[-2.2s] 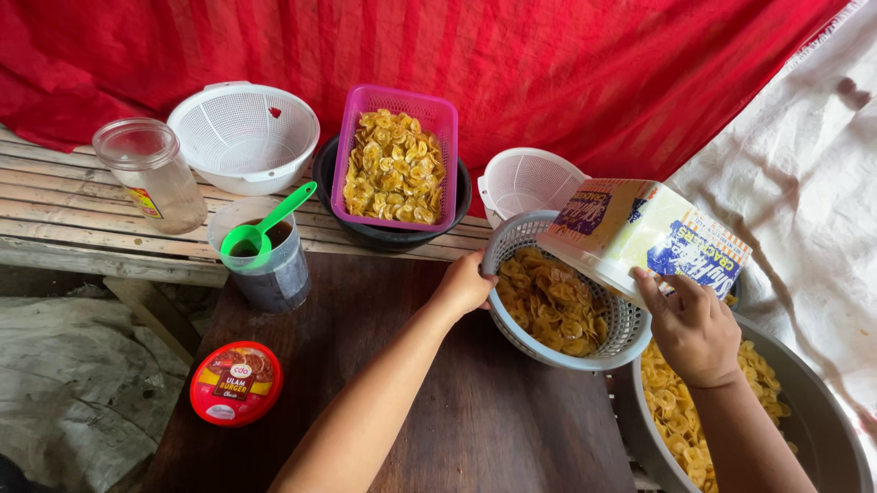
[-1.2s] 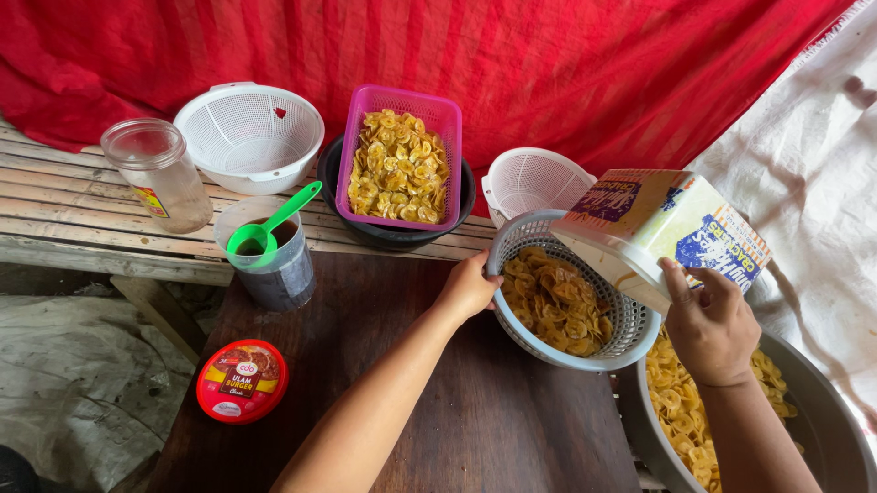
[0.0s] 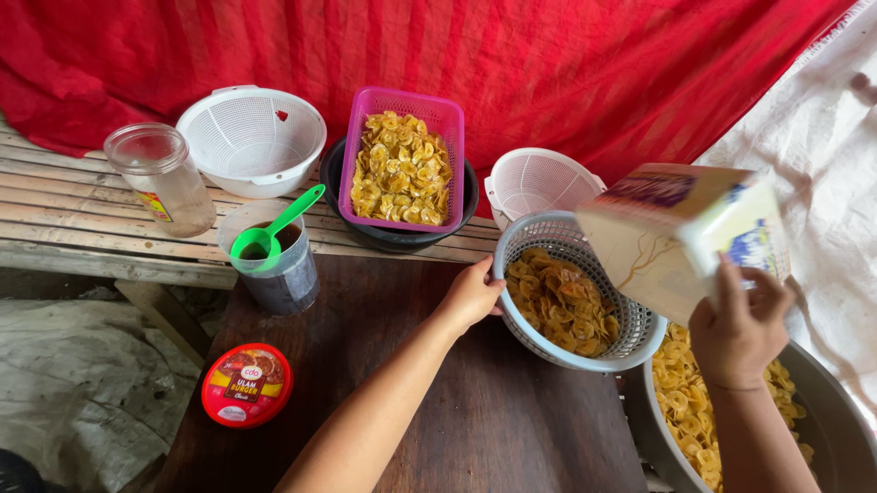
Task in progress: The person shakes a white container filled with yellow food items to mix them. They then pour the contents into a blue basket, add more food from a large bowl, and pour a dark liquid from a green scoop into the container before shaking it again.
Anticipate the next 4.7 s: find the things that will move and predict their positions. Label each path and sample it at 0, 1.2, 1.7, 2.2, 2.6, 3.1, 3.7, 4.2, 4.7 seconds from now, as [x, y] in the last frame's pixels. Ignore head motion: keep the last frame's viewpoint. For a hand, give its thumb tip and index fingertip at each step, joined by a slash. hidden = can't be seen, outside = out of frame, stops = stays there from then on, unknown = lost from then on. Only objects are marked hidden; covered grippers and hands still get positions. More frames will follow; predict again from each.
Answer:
white square plastic cracker tub: [682, 240] [402, 304] [400, 303] [402, 299] [404, 302] [424, 315] [432, 321] stops
handful of banana chips: hidden hidden hidden [701, 382] [694, 382] [748, 391] [637, 268] [409, 336] [409, 336]
left hand: [504, 281]/[493, 254] [346, 313]/[339, 295] [344, 310]/[338, 294] [345, 309]/[338, 292] [347, 311]/[340, 294] [364, 316]/[357, 299] [368, 325]/[365, 307] [361, 330]/[361, 310] [360, 330]/[358, 311]
right hand: [728, 295]/[723, 258] [722, 362]/[776, 372] [688, 369]/[749, 363] [680, 390]/[723, 366] [681, 392]/[712, 364] [729, 383]/[733, 375] [642, 280]/[644, 243] [492, 285]/[499, 256] [653, 351]/[691, 335]

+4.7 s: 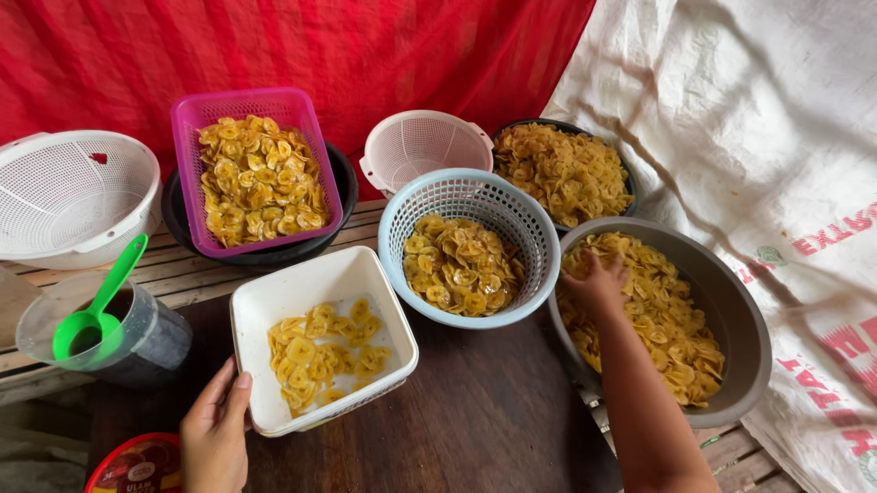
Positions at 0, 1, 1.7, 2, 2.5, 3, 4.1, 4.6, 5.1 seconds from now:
handful of banana chips: hidden [580, 269] [584, 263] [611, 268] [639, 228] [339, 329] [328, 347] hidden hidden
handful of banana chips: hidden hidden hidden hidden hidden hidden hidden [581, 303] [627, 295]
right hand: [560, 277]/[588, 251] [565, 283]/[586, 254] [571, 279]/[591, 254] [599, 273]/[606, 257] [618, 227]/[617, 215] [311, 351]/[308, 280] [566, 333]/[573, 288] [572, 321]/[577, 291] [619, 293]/[628, 279]

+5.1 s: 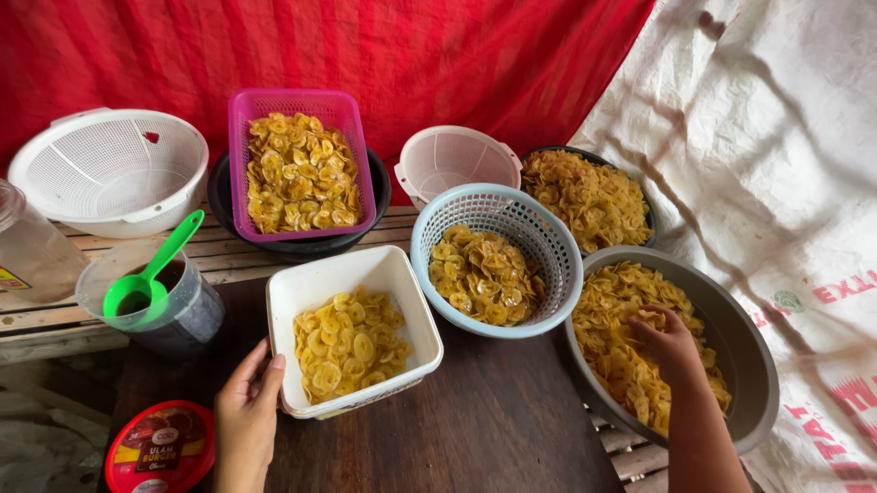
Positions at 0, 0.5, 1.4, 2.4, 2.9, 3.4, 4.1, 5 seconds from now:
white square plastic cracker tub: [354, 331] [356, 335] [336, 305] stops
green plastic scoop: [148, 277] [148, 277] [148, 277] [165, 285] [174, 295] [198, 278] [339, 256] [203, 283]
translucent plastic syrup pitcher: [153, 299] [153, 299] [153, 299] [153, 316] [160, 325] [178, 322] [206, 311] [211, 312]
handful of banana chips: [647, 323] [655, 285] [327, 301] hidden hidden hidden hidden hidden
left hand: [281, 365]/[275, 342] [283, 367]/[276, 346] [273, 318]/[262, 306] [81, 292]/[84, 296] [93, 317]/[101, 326] [130, 318]/[138, 329] [162, 315]/[167, 322] [157, 301]/[158, 298]
right hand: [639, 320]/[648, 308] [653, 265]/[652, 252] [300, 279]/[307, 266] [170, 263]/[172, 262] [214, 264]/[216, 275] [248, 248]/[248, 259] [377, 235]/[375, 240] [239, 275]/[218, 265]

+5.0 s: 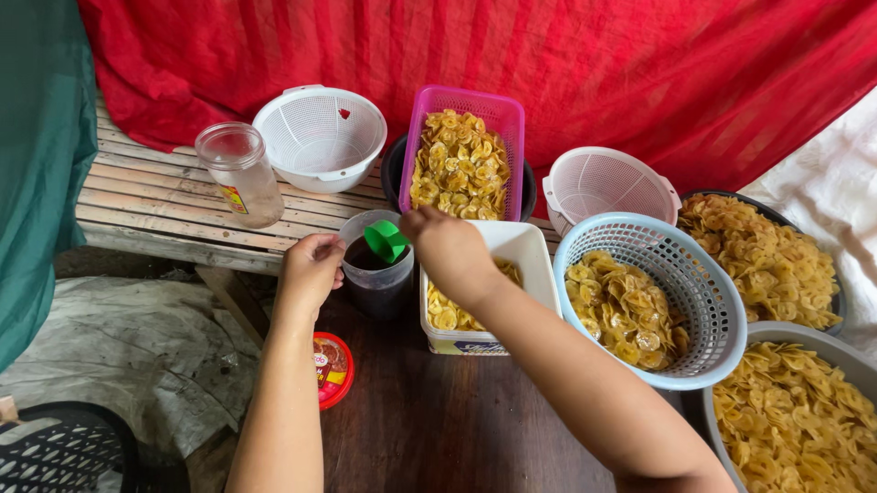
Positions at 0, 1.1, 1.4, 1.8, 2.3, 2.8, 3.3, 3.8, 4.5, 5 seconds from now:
green plastic scoop: [388, 240] [405, 235] [464, 224] [503, 270] [400, 228] [384, 244] [481, 226] [510, 249] [352, 231] [327, 234]
translucent plastic syrup pitcher: [377, 266] [377, 266] [377, 265] [378, 264] [377, 267] [378, 265] [378, 264] [379, 263] [345, 259] [331, 256]
left hand: [344, 244]/[343, 242] [344, 243]/[341, 235] [344, 244]/[342, 236] [344, 243]/[342, 235] [343, 242]/[341, 234] [345, 243]/[342, 236] [349, 240]/[343, 231] [350, 225]/[343, 225] [303, 228]/[296, 233] [287, 227]/[285, 241]
right hand: [420, 241]/[406, 228] [456, 222]/[447, 231] [518, 217]/[508, 224] [536, 294]/[524, 275] [435, 214]/[435, 207] [419, 222]/[423, 219] [537, 221]/[530, 225] [537, 261]/[530, 247] [383, 204]/[400, 180] [539, 305]/[549, 284]

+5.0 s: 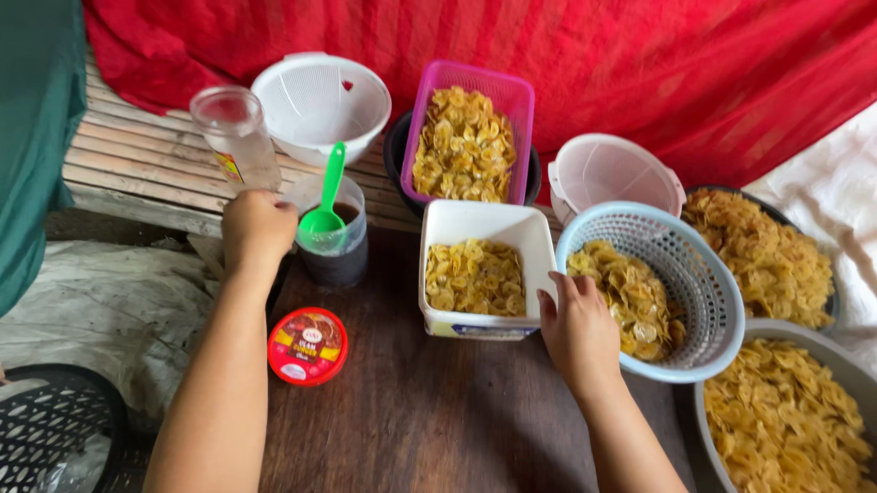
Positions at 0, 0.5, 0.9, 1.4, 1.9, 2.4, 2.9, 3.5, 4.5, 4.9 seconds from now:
white square plastic cracker tub: [488, 270] [488, 275] [474, 249] [479, 225] [474, 240] [471, 245] [466, 255] [475, 241] [473, 257] [475, 234]
left hand: [285, 200]/[282, 214] [431, 264]/[422, 261] [409, 249]/[407, 232] [410, 238]/[401, 210] [409, 256]/[410, 238] [408, 251]/[413, 233] [406, 250]/[412, 234] [411, 256]/[412, 240] [411, 257]/[415, 245] [405, 261]/[408, 244]
right hand: [541, 294]/[552, 273] [537, 286]/[558, 265] [526, 280]/[550, 246] [549, 271]/[570, 221] [542, 291]/[551, 242] [533, 289]/[541, 240] [527, 292]/[532, 247] [540, 290]/[553, 242] [537, 289]/[542, 245] [539, 291]/[557, 245]

